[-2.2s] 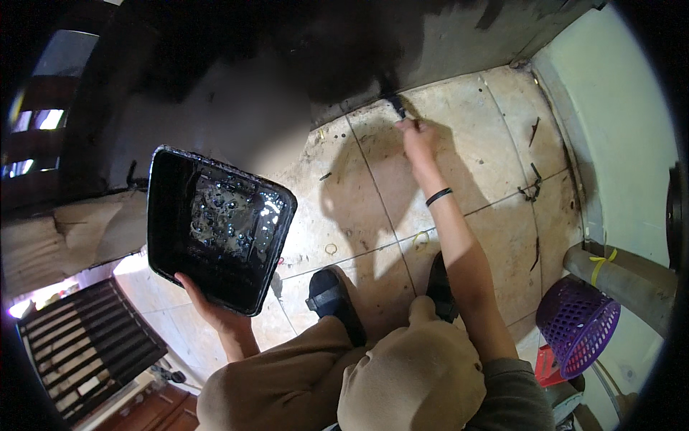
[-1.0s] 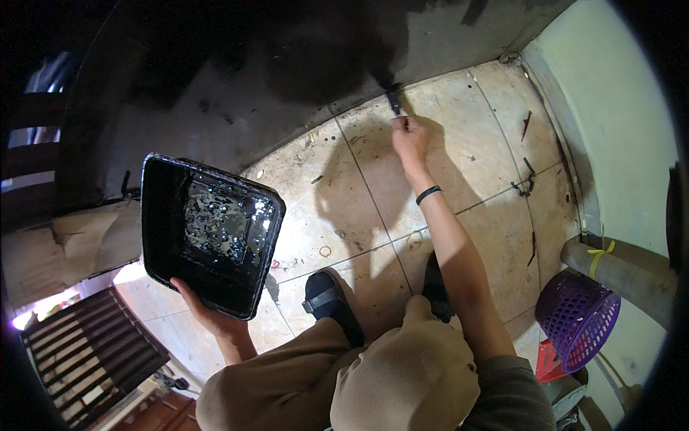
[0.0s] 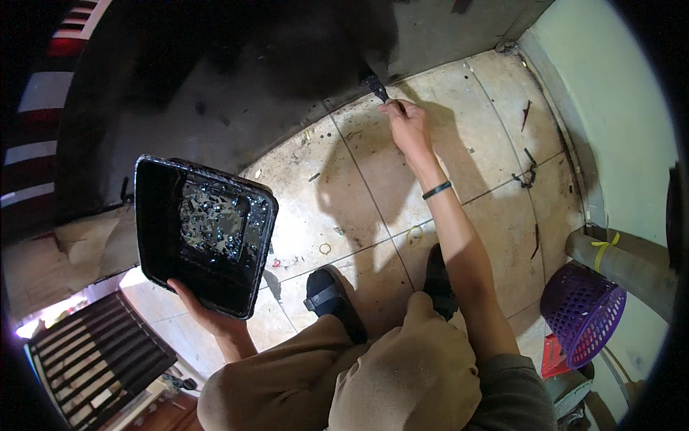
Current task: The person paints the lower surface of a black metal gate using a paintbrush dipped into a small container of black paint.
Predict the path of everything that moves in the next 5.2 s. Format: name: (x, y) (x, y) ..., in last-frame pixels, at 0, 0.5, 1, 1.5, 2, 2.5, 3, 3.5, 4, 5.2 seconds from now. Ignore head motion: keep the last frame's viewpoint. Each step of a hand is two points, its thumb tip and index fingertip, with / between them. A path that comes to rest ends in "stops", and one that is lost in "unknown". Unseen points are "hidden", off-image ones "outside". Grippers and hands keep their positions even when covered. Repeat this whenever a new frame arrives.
black plastic paint tray: (205, 235) (205, 236) (215, 229) (213, 235) (245, 242) (242, 271) (237, 260) (344, 191) (422, 137) (382, 146)
paintbrush with orange handle tip: (383, 95) (397, 79) (397, 79) (379, 47) (364, 23) (364, 92) (368, 82) (507, 95) (506, 156) (472, 37)
left hand: (170, 285)/(182, 251) (168, 286)/(182, 250) (175, 280)/(190, 246) (175, 286)/(192, 252) (202, 283)/(224, 254) (216, 304)/(227, 287) (214, 292)/(222, 272) (295, 209)/(299, 194) (373, 145)/(348, 130) (337, 163)/(333, 156)
right hand: (390, 105)/(384, 111) (411, 109)/(401, 114) (413, 104)/(403, 108) (398, 82)/(384, 88) (395, 54)/(374, 66) (383, 107)/(374, 117) (389, 106)/(380, 118) (561, 115)/(538, 103) (520, 150)/(520, 144) (529, 59)/(502, 50)

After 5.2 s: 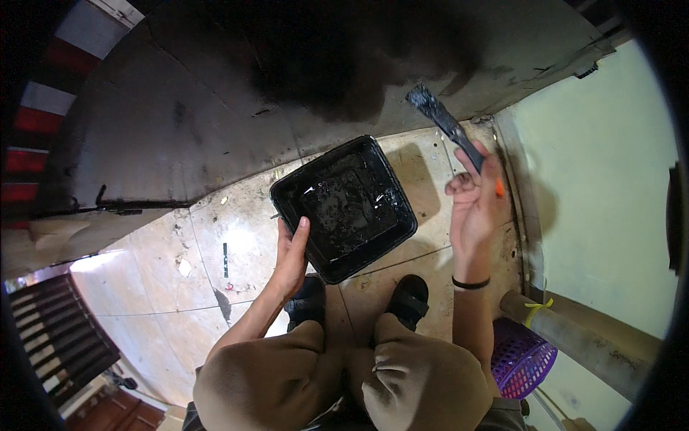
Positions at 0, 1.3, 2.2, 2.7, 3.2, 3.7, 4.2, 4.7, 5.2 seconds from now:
black plastic paint tray: (344, 207) (254, 248) (252, 248) (254, 247) (255, 246) (257, 246) (256, 247) stops
paintbrush with orange handle tip: (451, 129) (395, 131) (435, 101) (428, 98) (409, 121) (390, 150) (389, 139) (387, 149) (382, 150)
left hand: (303, 219)/(299, 206) (200, 279)/(219, 254) stops
right hand: (496, 162)/(475, 145) (409, 162)/(398, 163) (443, 138)/(425, 135) (439, 137)/(422, 133) (417, 150)/(403, 150) (396, 167)/(385, 172) (392, 166)/(394, 165) (394, 172)/(384, 176) (386, 168)/(379, 171)

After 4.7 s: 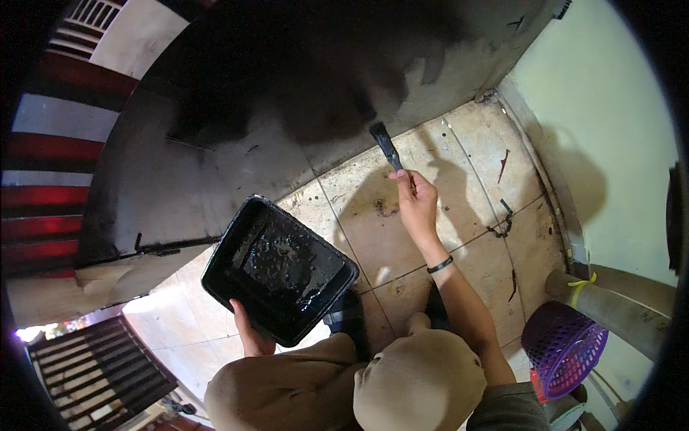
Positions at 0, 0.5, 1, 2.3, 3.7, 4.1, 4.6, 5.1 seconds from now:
black plastic paint tray: (280, 270) (281, 270) (281, 270) (283, 267) (286, 262) (293, 259) (295, 261) (301, 263)
paintbrush with orange handle tip: (390, 152) (388, 153) (384, 153) (405, 147) (433, 120) (439, 95) (448, 65) (462, 123)
right hand: (401, 172)/(394, 178) (395, 170)/(390, 175) (393, 168)/(387, 173) (412, 163)/(405, 167) (447, 138)/(436, 145) (451, 115)/(441, 123) (463, 99)/(441, 109) (474, 137)/(458, 148)

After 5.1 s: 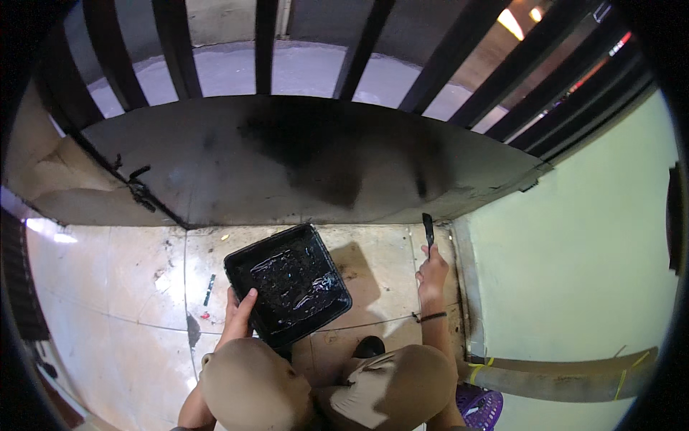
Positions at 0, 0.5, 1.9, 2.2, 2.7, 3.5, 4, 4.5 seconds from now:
black plastic paint tray: (289, 283) (311, 280) (343, 283) (345, 286) (375, 293) (377, 279) stops
paintbrush with orange handle tip: (430, 234) (456, 207) (432, 226) (441, 243) (440, 295) (417, 303) (412, 299) (402, 308)
left hand: (252, 290)/(246, 278) (273, 284)/(267, 272) (318, 285)/(303, 272) (321, 285)/(307, 272) (355, 287)/(337, 270) (360, 282)/(341, 264) (352, 278)/(331, 262) (349, 277)/(334, 265)
right hand: (434, 245)/(419, 249) (461, 223)/(448, 227) (447, 250)/(439, 252) (452, 268)/(449, 266) (450, 316)/(449, 312) (423, 311)/(426, 308) (421, 309)/(422, 303) (415, 325)/(417, 316)

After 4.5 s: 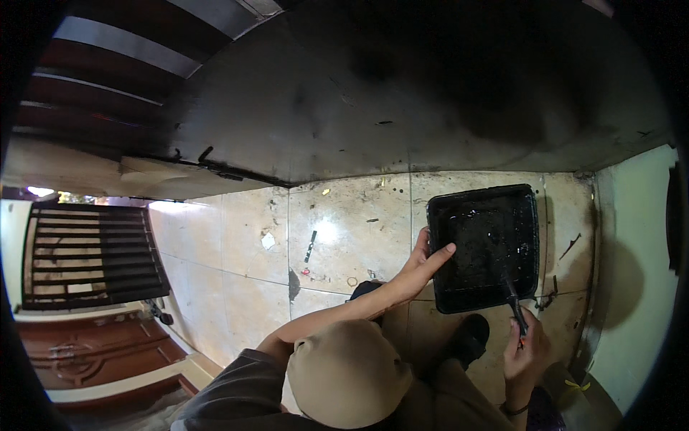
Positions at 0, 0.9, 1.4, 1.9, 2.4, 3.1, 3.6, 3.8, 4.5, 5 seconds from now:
black plastic paint tray: (483, 248) (478, 243) (432, 244) (374, 242) (365, 248) (372, 246) (365, 245) (368, 246) (370, 246) (374, 246)
paintbrush with orange handle tip: (511, 297) (513, 286) (524, 201) (530, 197) (525, 181) (534, 177) (548, 160) (536, 190) (563, 185) (575, 167)
left hand: (451, 246)/(441, 225) (448, 243)/(442, 227) (398, 247)/(397, 234) (332, 245)/(349, 236) (322, 250)/(341, 242) (327, 249)/(344, 239) (323, 250)/(341, 240) (325, 249)/(343, 240) stops
right hand: (519, 325)/(526, 313) (519, 309)/(518, 316) (529, 216)/(522, 225) (533, 207)/(528, 217) (529, 201)/(523, 207) (535, 196)/(528, 204) (548, 189)/(537, 196) (536, 205)/(527, 214) (569, 197)/(559, 204) (579, 193)/(568, 197)

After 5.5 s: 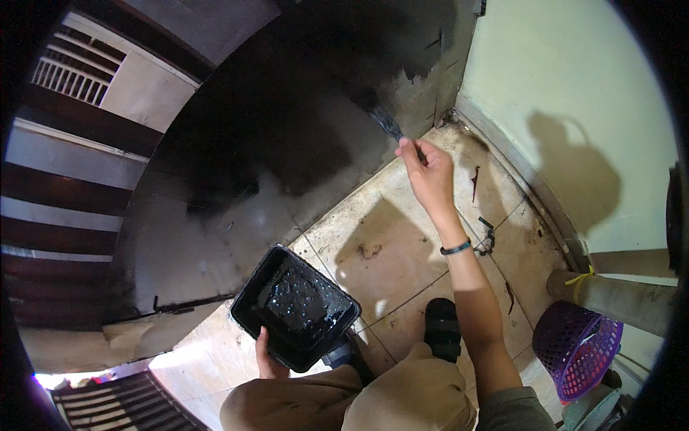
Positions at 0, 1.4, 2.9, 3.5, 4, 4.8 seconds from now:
paintbrush with orange handle tip: (391, 127) (407, 125) (418, 111) (422, 74) (419, 89) (449, 130)
right hand: (406, 142)/(402, 154) (426, 138)/(437, 141) (431, 125)/(435, 127) (433, 104)/(437, 98) (444, 102)/(447, 96) (467, 146)/(471, 142)

